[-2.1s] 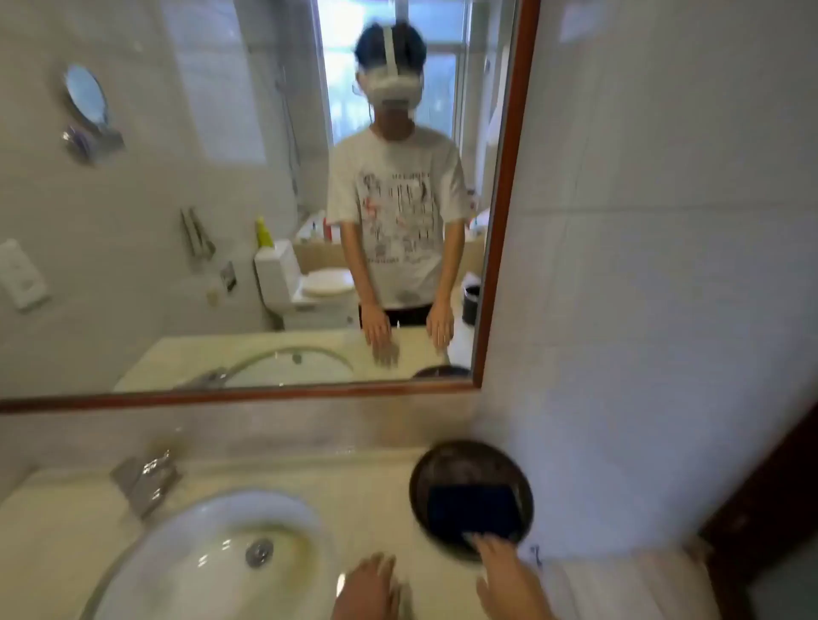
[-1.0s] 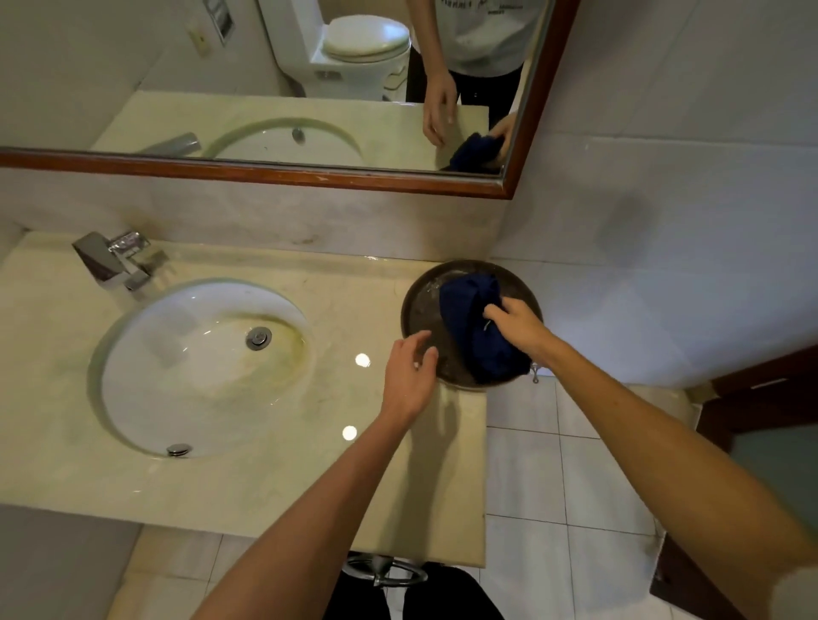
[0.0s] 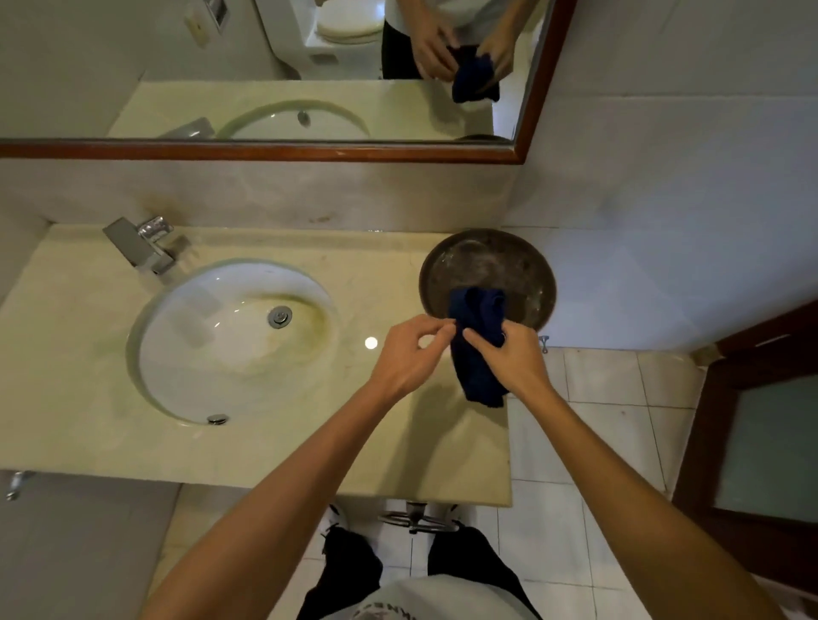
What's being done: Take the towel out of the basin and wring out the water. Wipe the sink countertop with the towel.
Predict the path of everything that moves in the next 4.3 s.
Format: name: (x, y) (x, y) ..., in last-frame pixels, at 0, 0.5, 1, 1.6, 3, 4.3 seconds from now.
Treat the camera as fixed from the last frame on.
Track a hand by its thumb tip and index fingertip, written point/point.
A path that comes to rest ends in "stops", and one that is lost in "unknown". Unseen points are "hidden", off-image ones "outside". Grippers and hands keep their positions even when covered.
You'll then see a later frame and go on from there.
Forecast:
dark blue towel: (478, 345) (470, 387) (343, 370) (418, 364) (384, 391) (230, 361)
left hand: (448, 325)/(453, 324) (256, 385)/(262, 386) (239, 387)/(245, 399) (241, 386)/(237, 408) (219, 379)/(225, 389) (170, 354)/(190, 367)
right hand: (467, 333)/(482, 341) (469, 379)/(488, 383) (340, 359)/(354, 360) (407, 347)/(429, 337) (379, 377)/(400, 379) (231, 346)/(256, 339)

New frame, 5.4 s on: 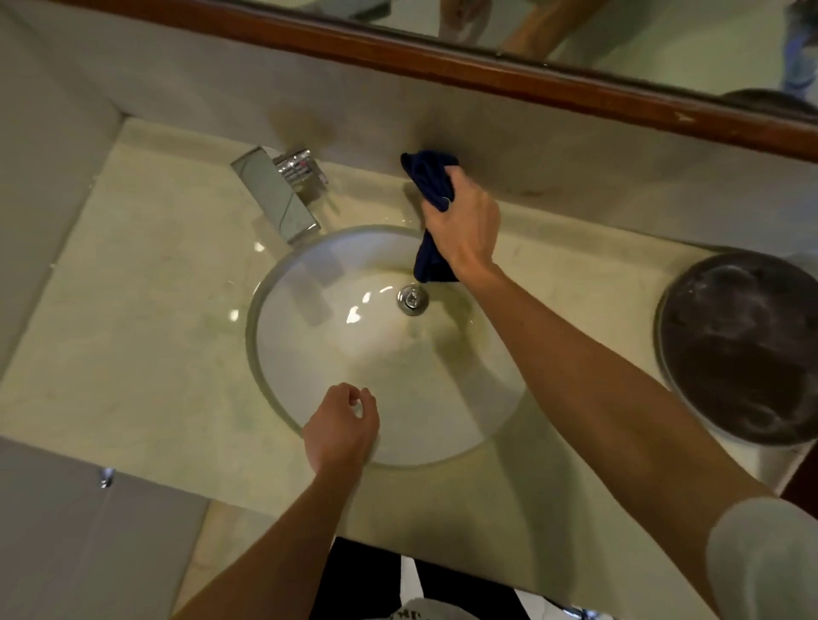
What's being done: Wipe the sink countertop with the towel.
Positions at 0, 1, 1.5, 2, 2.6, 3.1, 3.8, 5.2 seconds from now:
dark blue towel: (433, 211) (480, 329) (550, 233) (585, 266) (424, 424) (588, 381) (557, 271) (424, 208)
left hand: (362, 388)/(360, 399) (362, 388)/(360, 415) (359, 391)/(357, 420) (363, 387)/(360, 418) (341, 389)/(350, 419) (355, 389)/(354, 423) (368, 391)/(361, 423) (364, 386)/(360, 416)
right hand: (427, 197)/(438, 184) (490, 350)/(477, 320) (572, 240)/(558, 211) (578, 280)/(595, 249) (413, 434)/(425, 413) (577, 390)/(590, 376) (578, 315)/(623, 284) (435, 218)/(416, 185)

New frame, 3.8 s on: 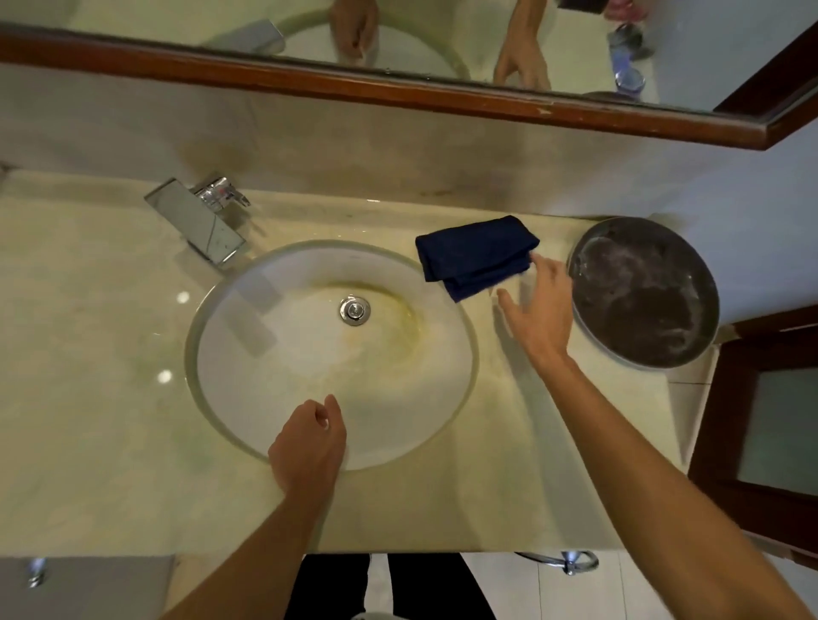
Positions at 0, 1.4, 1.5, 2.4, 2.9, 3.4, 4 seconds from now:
dark blue towel: (477, 254) (348, 217) (340, 236) (412, 217) (430, 238) (487, 234) (498, 318)
right hand: (502, 289)/(532, 256) (360, 225)/(337, 197) (357, 251)/(331, 221) (423, 214)/(413, 191) (447, 245)/(438, 220) (504, 231)/(491, 205) (505, 343)/(512, 309)

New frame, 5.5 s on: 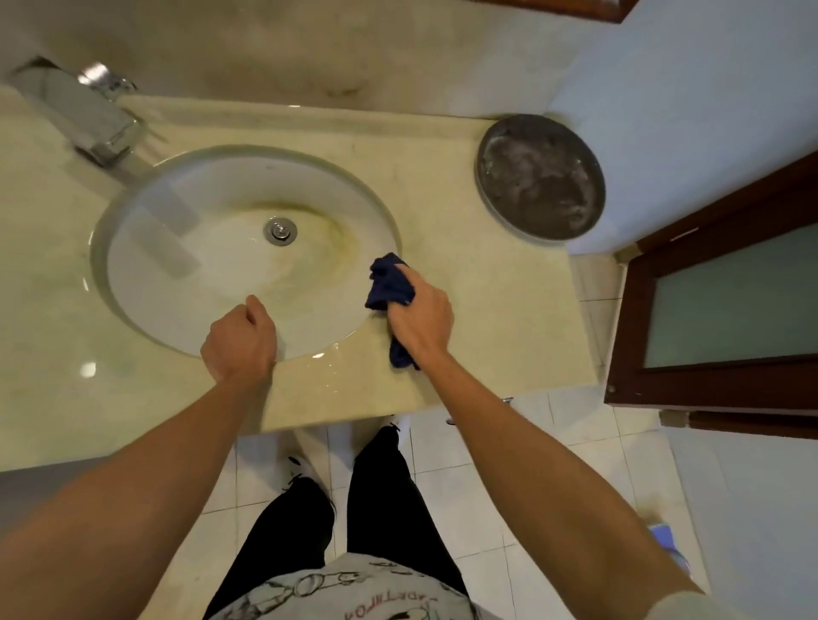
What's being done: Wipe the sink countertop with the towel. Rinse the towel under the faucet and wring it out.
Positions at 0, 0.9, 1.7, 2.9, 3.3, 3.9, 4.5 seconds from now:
dark blue towel: (394, 302) (419, 349) (369, 241) (373, 172) (340, 249) (218, 221) (195, 210)
left hand: (245, 299)/(255, 337) (249, 299)/(263, 333) (210, 295)/(234, 309) (222, 292)/(230, 315) (222, 276)/(247, 297) (221, 187)/(201, 203) (197, 194)/(176, 188)
right hand: (397, 299)/(389, 267) (405, 358)/(429, 330) (368, 240)/(366, 229) (371, 185)/(362, 154) (336, 244)/(338, 250) (245, 246)/(206, 187) (186, 157)/(188, 135)

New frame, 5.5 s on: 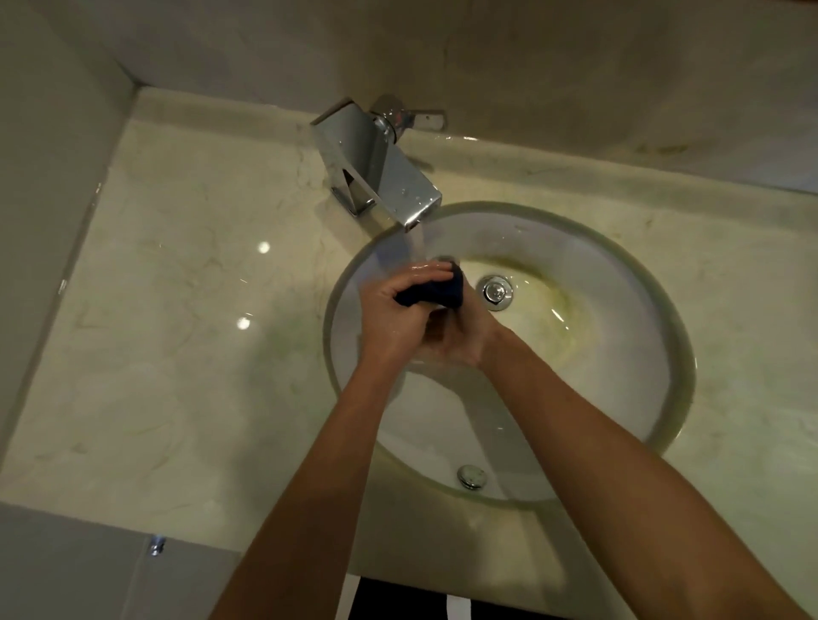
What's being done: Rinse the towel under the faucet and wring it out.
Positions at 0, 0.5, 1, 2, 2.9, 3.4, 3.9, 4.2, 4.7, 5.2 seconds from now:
dark blue towel: (435, 289) (441, 299) (426, 279) (412, 274) (424, 279) (468, 307) (528, 345) (492, 330) (529, 339) (521, 352)
left hand: (427, 310)/(446, 276) (454, 288)/(400, 258) (448, 260)/(412, 245) (438, 267)/(412, 257) (450, 265)/(421, 250) unknown
right hand: (443, 260)/(399, 301) (418, 277)/(423, 279) (414, 335)/(434, 260) (430, 309)/(430, 263) (457, 182)/(447, 147) unknown

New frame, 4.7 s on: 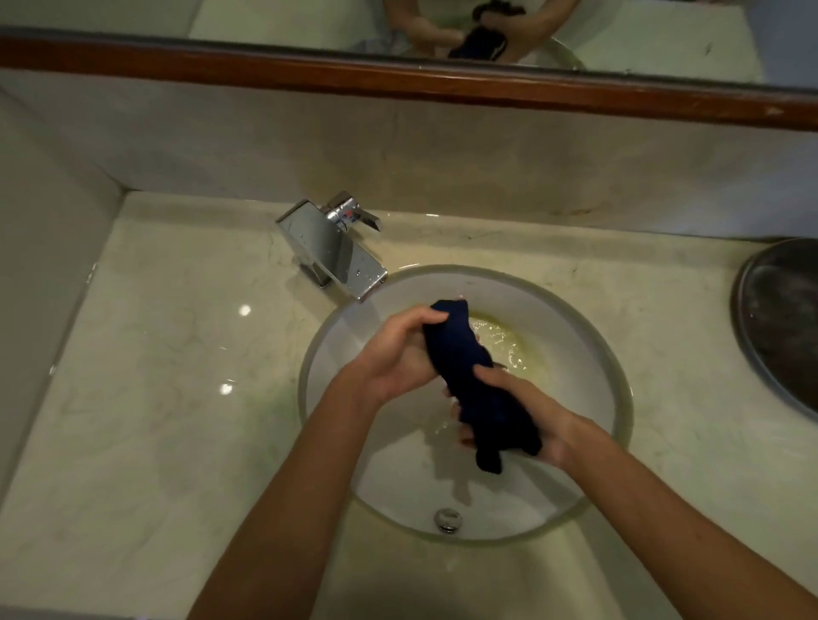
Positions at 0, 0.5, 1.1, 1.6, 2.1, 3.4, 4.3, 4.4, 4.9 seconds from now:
dark blue towel: (477, 384) (462, 398) (436, 390) (462, 386) (448, 371) (493, 300) (606, 404) (617, 410) (606, 365)
left hand: (457, 317)/(471, 324) (449, 305)/(469, 298) (438, 342)/(434, 353) (442, 306)/(472, 305) (473, 300)/(466, 320) (467, 259)/(475, 280) (623, 368)/(586, 356) (609, 376)/(584, 361) (589, 329)/(593, 345)
right hand: (460, 380)/(442, 400) (467, 414)/(432, 429) (417, 413)/(430, 417) (465, 461)/(428, 418) (417, 406)/(438, 410) (505, 344)/(527, 320) (608, 390)/(610, 327) (620, 382)/(611, 343) (612, 385)/(610, 353)

